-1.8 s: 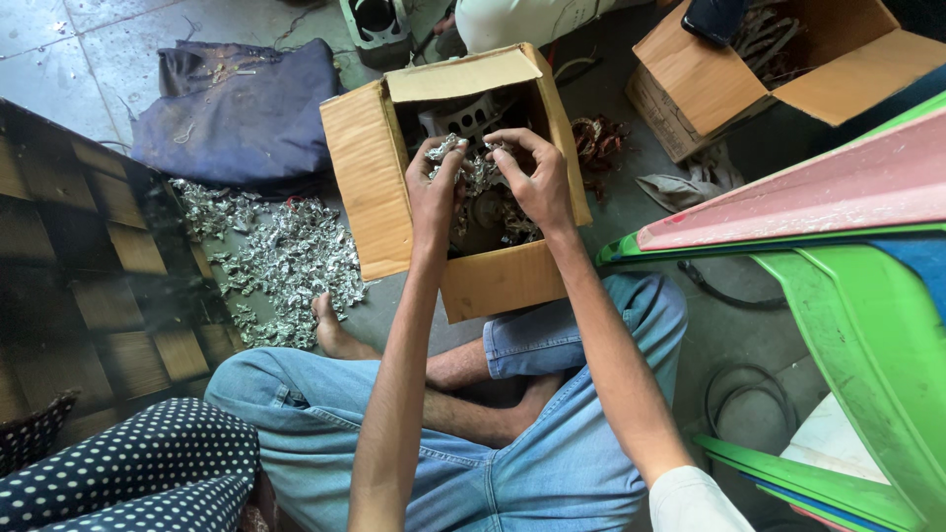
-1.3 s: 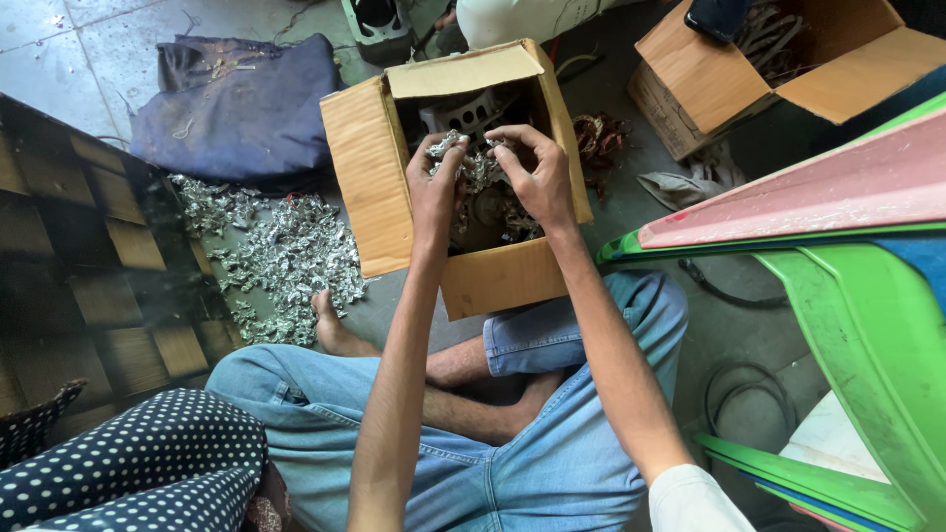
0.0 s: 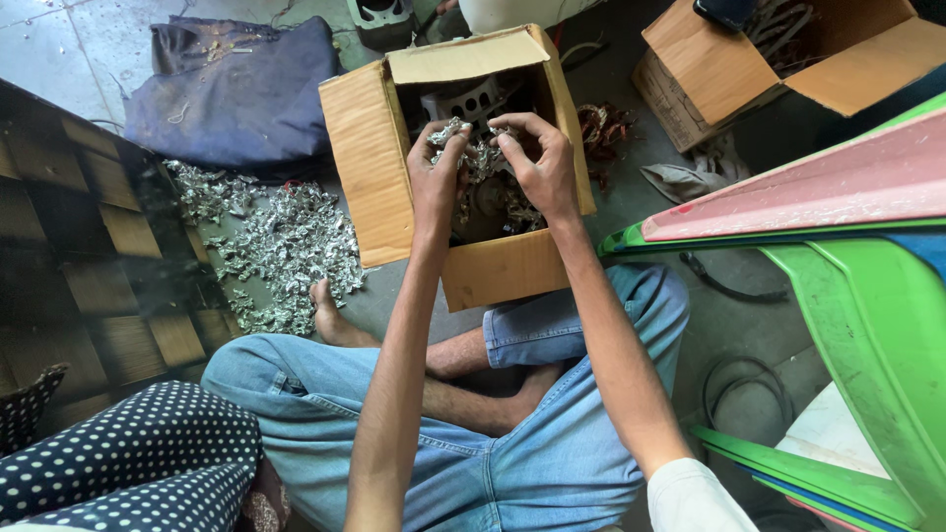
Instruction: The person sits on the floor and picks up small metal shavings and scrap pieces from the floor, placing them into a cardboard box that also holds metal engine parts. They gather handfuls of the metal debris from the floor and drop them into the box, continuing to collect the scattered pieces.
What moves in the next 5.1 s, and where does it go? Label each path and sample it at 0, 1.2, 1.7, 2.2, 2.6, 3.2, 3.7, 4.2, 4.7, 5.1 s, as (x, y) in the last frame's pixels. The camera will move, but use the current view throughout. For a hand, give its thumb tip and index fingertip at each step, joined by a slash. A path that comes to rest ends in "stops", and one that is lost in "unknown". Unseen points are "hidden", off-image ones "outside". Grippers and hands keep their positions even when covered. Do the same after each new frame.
clump of silvery metal shavings: (464, 145) (465, 145) (468, 145) (484, 149) (478, 156) (469, 158) (459, 156) (463, 163) (472, 161) (474, 160)
left hand: (463, 132)/(465, 133) (463, 131)/(466, 133) (461, 132)/(463, 136) (496, 148)/(488, 148) (445, 119)/(471, 139) (423, 126)/(473, 130) (419, 130)/(468, 131) (427, 127)/(467, 136) (453, 126)/(471, 136) (487, 161)/(477, 133)
right hand: (502, 135)/(493, 123) (502, 135)/(492, 124) (513, 145)/(506, 111) (511, 121)/(510, 118) (512, 120)/(505, 126) (479, 149)/(487, 135) (475, 162)/(480, 132) (476, 156)/(479, 135) (484, 148)/(483, 128) (492, 139)/(493, 120)

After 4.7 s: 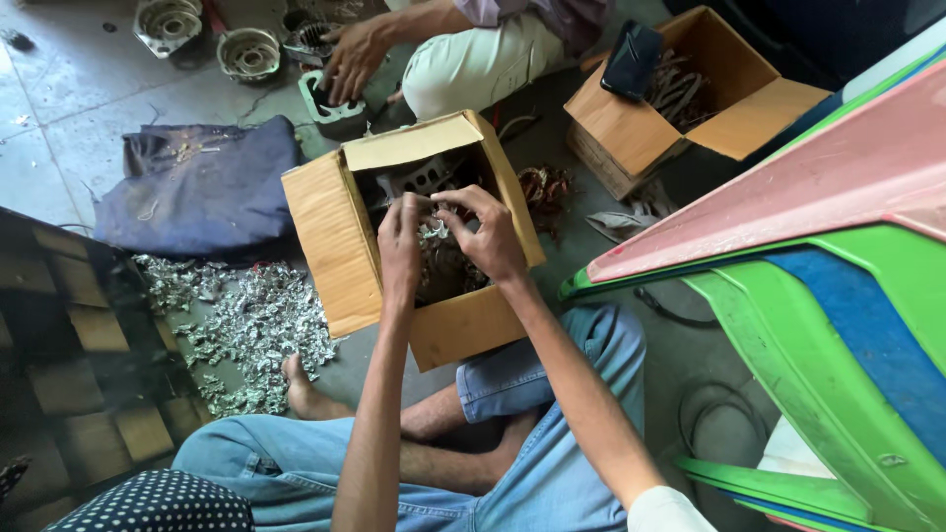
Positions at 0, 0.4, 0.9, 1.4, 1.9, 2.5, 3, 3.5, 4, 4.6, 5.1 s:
left hand: (411, 197)/(429, 204) (446, 225)/(434, 201) (444, 226)/(435, 201) (450, 214)/(446, 209) (450, 215)/(437, 222) (453, 213)/(444, 213) (450, 212)/(442, 209) (445, 209)/(444, 209) (375, 199)/(436, 199) (371, 202)/(432, 198) (369, 202)/(423, 196)
right hand: (440, 214)/(437, 197) (446, 206)/(445, 190) (441, 214)/(440, 191) (452, 201)/(453, 182) (449, 207)/(448, 187) (455, 199)/(454, 180) (455, 199)/(456, 180) (456, 198)/(457, 179) (453, 206)/(450, 196) (450, 201)/(451, 194) (429, 243)/(420, 229)

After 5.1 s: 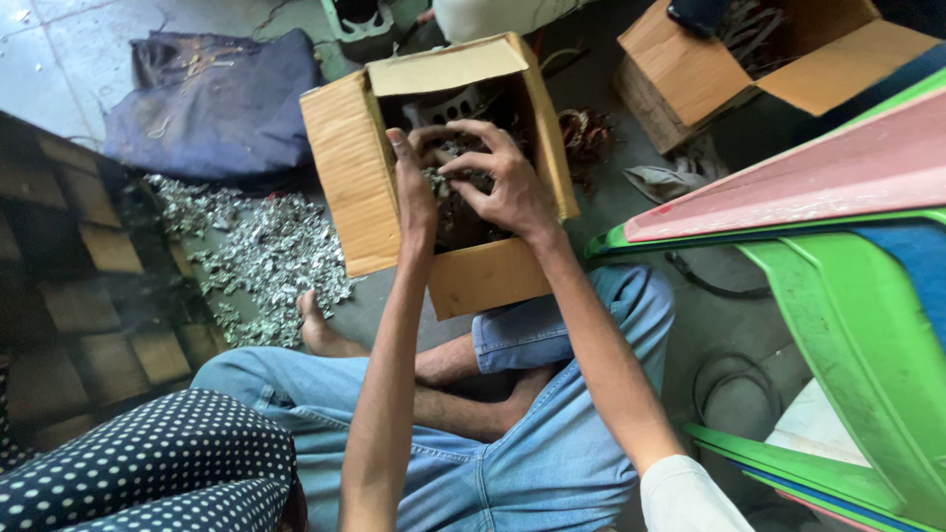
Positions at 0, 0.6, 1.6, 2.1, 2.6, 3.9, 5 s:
clump of silvery metal shavings: (440, 176) (457, 163) (463, 160) (461, 157) (463, 159) (468, 151) (474, 151)
left hand: (393, 135)/(449, 133) (467, 146)/(464, 143) (467, 149)/(465, 150) (465, 146)/(464, 147) (465, 145)/(464, 150) (469, 148)/(469, 145) (471, 149)/(469, 137)
right hand: (453, 186)/(446, 170) (473, 152)/(471, 146) (478, 149)/(477, 147) (475, 150)/(473, 148) (475, 154)/(481, 149) (476, 144)/(474, 131) (478, 144)/(478, 140)

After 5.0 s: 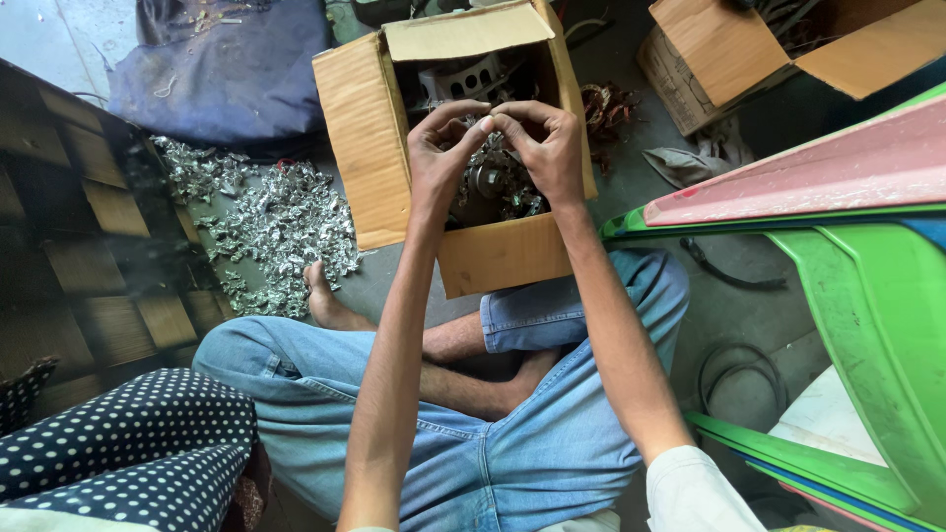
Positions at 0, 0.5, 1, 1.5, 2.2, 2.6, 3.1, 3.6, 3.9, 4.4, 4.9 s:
clump of silvery metal shavings: (489, 124) (488, 126) (494, 127) (509, 122) hidden hidden hidden hidden hidden hidden hidden
handful of silvery metal shavings: hidden hidden hidden hidden hidden (272, 238) (247, 245) (262, 213) (394, 145) (455, 135) (460, 137)
left hand: (487, 122)/(485, 110) (486, 121)/(489, 118) (489, 120)/(491, 119) (501, 122)/(507, 89) (329, 132)/(264, 109) (314, 207)/(251, 201) (222, 212)/(231, 205) (226, 190)/(244, 191) (371, 120)/(384, 120) (454, 123)/(451, 138) (462, 126)/(465, 141)
right hand: (494, 117)/(494, 113) (490, 117)/(500, 111) (506, 122)/(501, 107) (529, 87)/(524, 91) (532, 84)/(527, 85) (525, 93)/(522, 96) (510, 104)/(508, 100) (520, 90)/(515, 91) (512, 90)/(504, 94) (469, 121)/(469, 115) (472, 122)/(471, 114)

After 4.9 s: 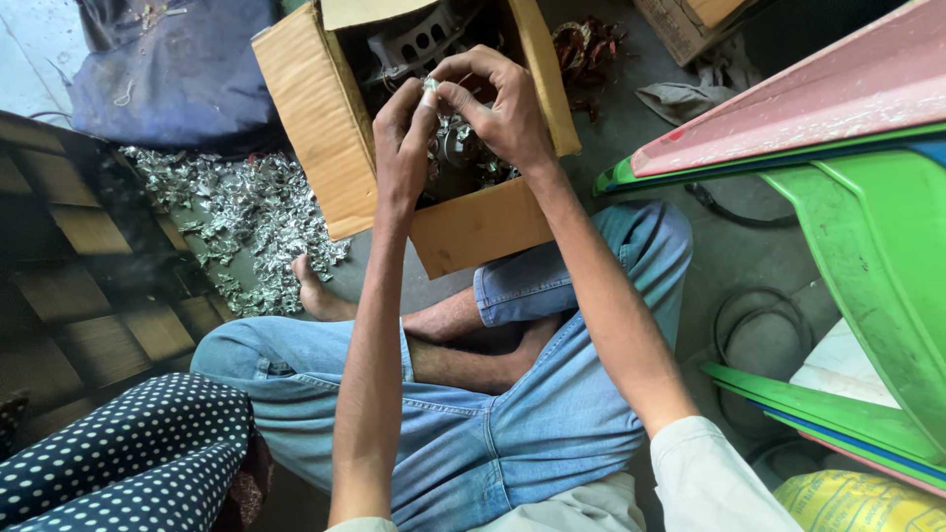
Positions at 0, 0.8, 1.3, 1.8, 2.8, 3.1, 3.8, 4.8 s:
handful of silvery metal shavings: (430, 103) (442, 99) (441, 109) (455, 101) (446, 95) (447, 98) (439, 106) (446, 99)
left hand: (431, 92)/(438, 107) (446, 95)/(447, 97) (450, 90)/(447, 92) (426, 83)/(443, 77) (435, 84)/(438, 95) (441, 87)/(442, 95) (376, 77)/(423, 76) (433, 81)/(443, 98)
right hand: (439, 86)/(438, 77) (453, 72)/(451, 73) (447, 77)/(461, 77) (473, 64)/(478, 79) (458, 86)/(448, 60) (450, 81)/(448, 72) (474, 77)/(454, 74) (454, 81)/(456, 80)

